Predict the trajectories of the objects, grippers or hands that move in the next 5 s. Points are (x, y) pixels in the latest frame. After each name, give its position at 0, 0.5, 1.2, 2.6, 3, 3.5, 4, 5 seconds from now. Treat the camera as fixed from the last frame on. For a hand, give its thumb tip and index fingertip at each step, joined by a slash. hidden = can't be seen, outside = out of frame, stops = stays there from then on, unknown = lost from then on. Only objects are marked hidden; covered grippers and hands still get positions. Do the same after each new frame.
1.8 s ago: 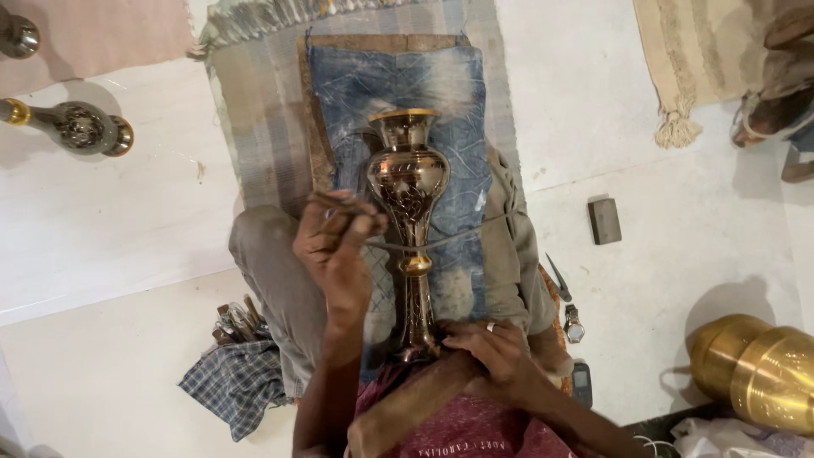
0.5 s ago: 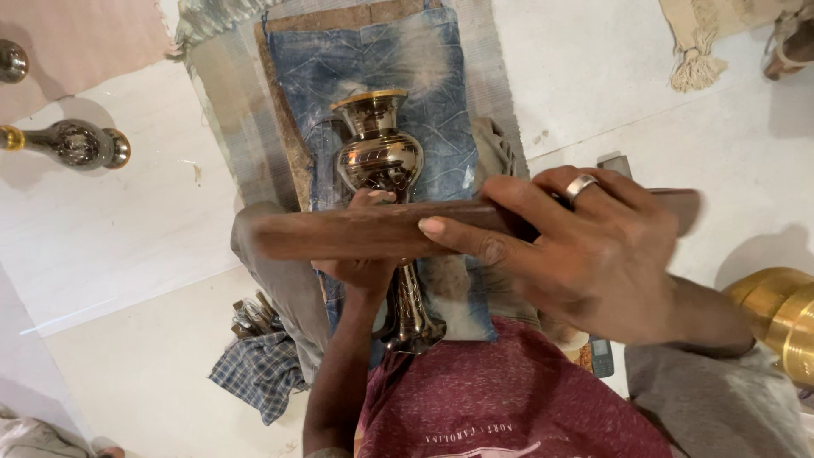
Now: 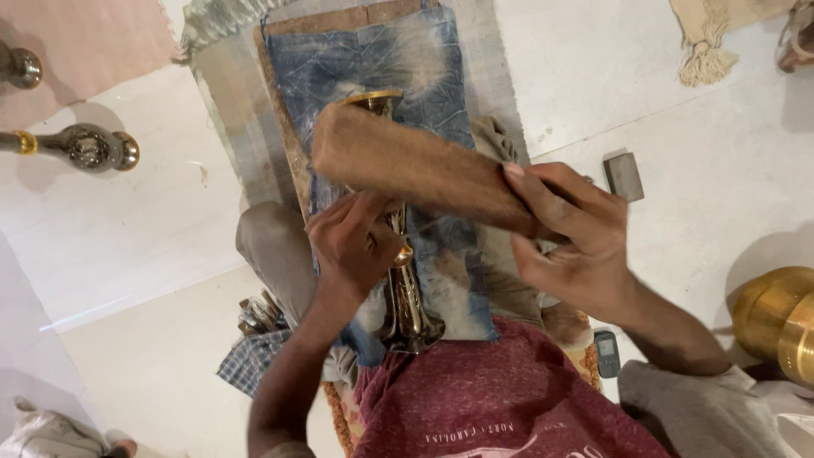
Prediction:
wooden mallet stick: (455, 182) (515, 222) (499, 239) (500, 237) (486, 223) (423, 226) (431, 192) (494, 233)
small metal engraving chisel: hidden (421, 200) (424, 194) (397, 201) (373, 189) hidden hidden (425, 197)
left hand: (380, 224)/(388, 204) (388, 198)/(416, 192) (395, 185)/(431, 179) (385, 201)/(404, 197) (363, 177)/(377, 164) (379, 212)/(364, 206) (375, 212)/(379, 193) (395, 185)/(425, 180)
right hand: (524, 210)/(499, 185) (514, 268)/(533, 223) (495, 288)/(517, 237) (539, 281)/(537, 243) (473, 267)/(496, 230) (494, 248)/(493, 212) (500, 223)/(474, 192) (488, 282)/(514, 234)

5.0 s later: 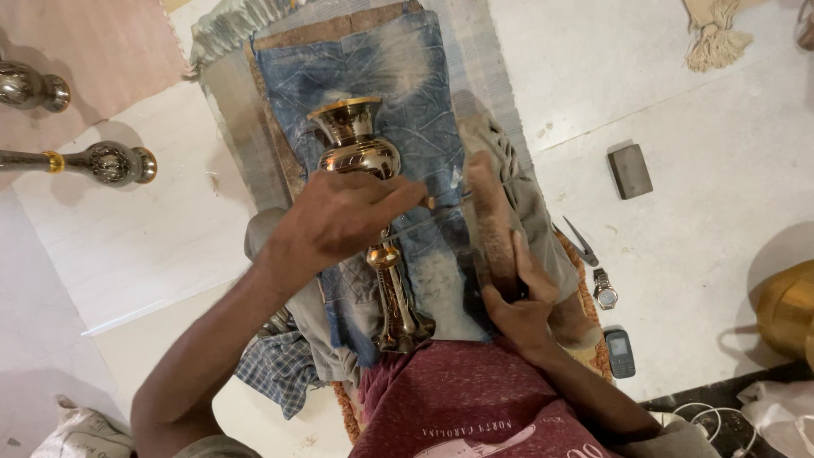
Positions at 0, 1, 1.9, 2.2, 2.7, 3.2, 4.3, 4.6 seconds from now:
wooden mallet stick: (495, 232) (520, 234) (495, 206) (449, 177) (395, 196) (436, 189) (483, 238) (530, 227)
small metal engraving chisel: (418, 198) (414, 203) (340, 184) (368, 191) hidden hidden (420, 197) (415, 195)
left hand: (389, 187)/(417, 182) (376, 195)/(412, 188) (357, 188)/(355, 181) (357, 189)/(361, 174) (374, 191)/(370, 187) (370, 195)/(385, 179) (390, 176)/(430, 194) (373, 182)/(417, 179)
right hand: (491, 281)/(514, 233) (512, 271)/(536, 232) (470, 241)/(482, 215) (475, 235)/(479, 178) (484, 201)/(432, 187) (494, 228)/(490, 180) (497, 270)/(514, 243) (514, 271)/(527, 243)

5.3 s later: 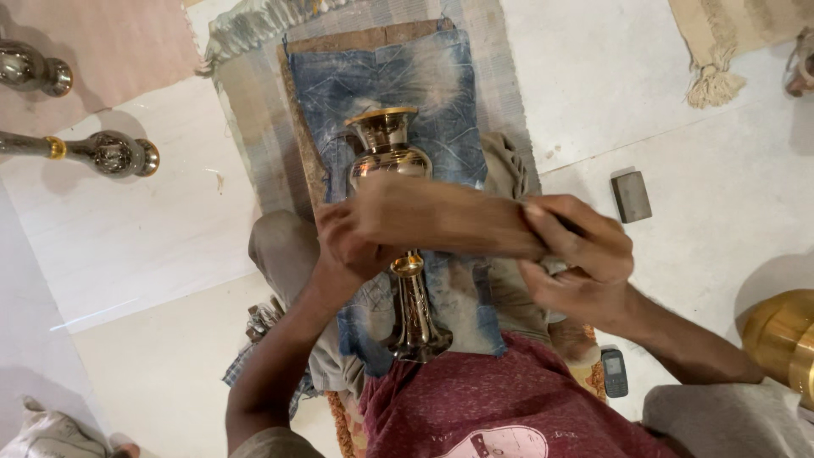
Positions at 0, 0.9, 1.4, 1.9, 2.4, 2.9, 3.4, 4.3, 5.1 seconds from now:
wooden mallet stick: (466, 223) (478, 195) (489, 188) (461, 143) (501, 207) (528, 261) (545, 200) (492, 204) (461, 149)
small metal engraving chisel: hidden (389, 183) (398, 182) (407, 181) (424, 180) (441, 203) (428, 185) hidden (381, 166)
left hand: (391, 226)/(398, 217) (374, 182)/(377, 164) (367, 196)/(374, 178) (381, 196)/(404, 169) (402, 176)/(432, 169) (406, 192)/(455, 198) (389, 183)/(432, 175) (373, 202)/(391, 183) (373, 172)/(373, 151)
right hand: (526, 248)/(521, 204) (507, 259)/(510, 194) (529, 192)/(449, 171) (534, 198)/(509, 151) (522, 274)/(536, 212) (505, 299)/(521, 262) (549, 258)/(556, 204) (557, 220)/(521, 191) (527, 201)/(497, 128)

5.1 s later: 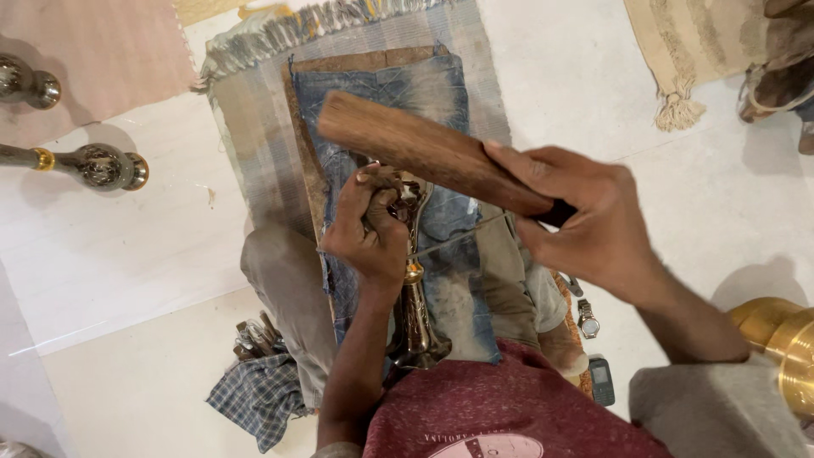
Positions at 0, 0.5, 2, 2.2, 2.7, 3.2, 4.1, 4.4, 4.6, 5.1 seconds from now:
wooden mallet stick: (458, 163) (468, 142) (550, 170) (510, 145) (445, 143) (455, 130) (479, 123) (497, 110) (480, 126) (432, 116)
small metal engraving chisel: (380, 179) hidden (423, 170) (411, 165) (392, 171) (376, 176) (399, 159) (407, 151) (400, 154) (379, 176)
left hand: (372, 185)/(373, 165) (376, 186)/(387, 158) (407, 180)/(433, 162) (382, 179)/(407, 159) (380, 190)/(392, 168) (372, 183)/(369, 162) (376, 156)/(391, 139) (390, 171)/(408, 145) (384, 162)/(402, 150) (386, 194)/(378, 168)
right hand: (520, 213)/(493, 144) (514, 162)/(455, 107) (554, 246)/(560, 178) (564, 216)/(530, 153) (524, 191)/(457, 118) (543, 173)/(464, 99) (561, 146)/(480, 102) (558, 169)/(518, 89) (545, 154)/(488, 98) (497, 141)/(375, 111)

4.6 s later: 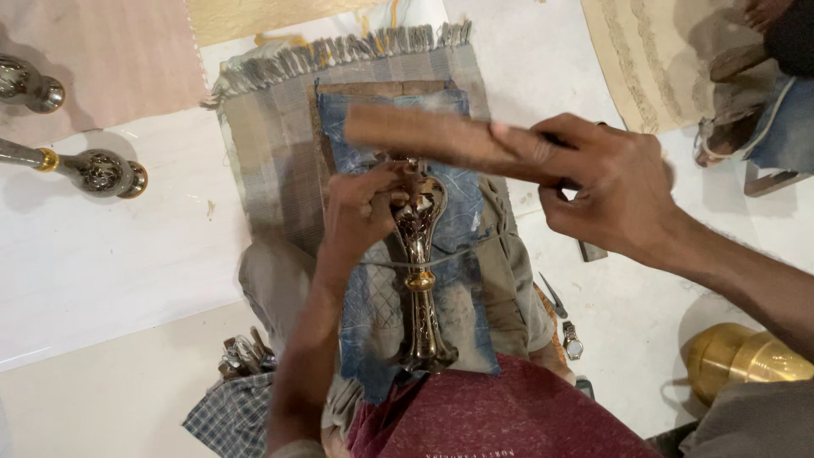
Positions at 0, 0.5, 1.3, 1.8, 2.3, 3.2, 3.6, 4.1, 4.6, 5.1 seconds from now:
wooden mallet stick: (490, 149) (449, 137) (485, 122) (471, 130) (429, 316) (420, 393) (417, 409) (493, 322) (552, 256) (523, 277)
small metal engraving chisel: (407, 174) (390, 192) (397, 177) (383, 187) (294, 262) (274, 295) (394, 177) (442, 181) (458, 204) (462, 223)
left hand: (391, 181)/(410, 170) (395, 209)/(389, 184) (381, 186)/(391, 172) (382, 196)/(390, 182) (304, 248)/(289, 237) (291, 275)/(277, 263) (402, 182)/(404, 154) (431, 187)/(459, 172) (441, 199)/(472, 197) (444, 209)/(459, 227)
right hand: (544, 177)/(500, 124) (505, 162)/(399, 129) (527, 149)/(431, 108) (499, 147)/(400, 109) (480, 314)/(459, 304) (429, 364)/(412, 346) (434, 375)/(429, 356) (467, 349)/(501, 322) (517, 295)/(535, 274) (523, 307)/(542, 277)

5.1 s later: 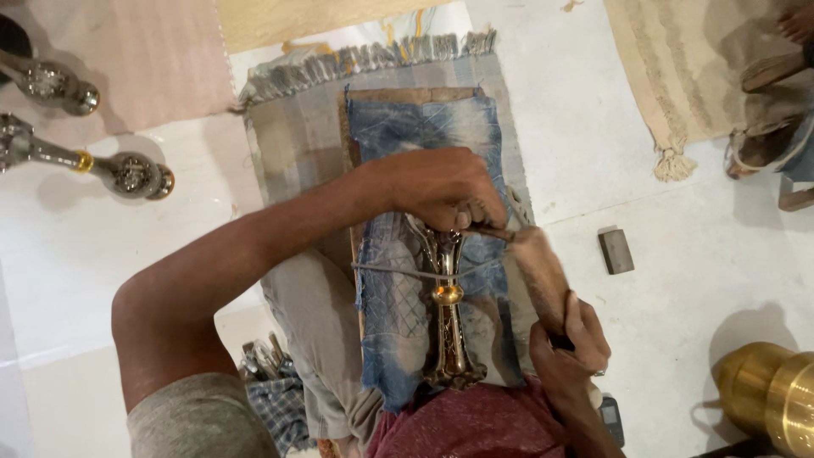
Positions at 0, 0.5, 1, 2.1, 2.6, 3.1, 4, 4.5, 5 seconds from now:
wooden mallet stick: (548, 289) (557, 281) (564, 188) (454, 387) (560, 242) (547, 271) (541, 296) (587, 215) (556, 196)
small metal engraving chisel: (487, 232) (483, 228) (445, 197) (451, 170) (461, 201) (476, 224) (477, 238) (453, 217) (404, 203)
left hand: (468, 217)/(484, 235) (462, 222)/(485, 228) (422, 203)/(450, 188) (436, 196)/(455, 167) (428, 202)/(471, 189) (448, 219)/(489, 216) (461, 231)/(490, 232) (433, 229)/(450, 203) (415, 213)/(411, 189)
right hand: (547, 320)/(569, 289) (566, 316)/(584, 278) (611, 241)/(592, 173) (478, 394)/(473, 372) (540, 292)/(568, 236) (552, 319)/(565, 292) (554, 324)/(573, 296) (591, 263)/(597, 212) (611, 241)/(565, 187)

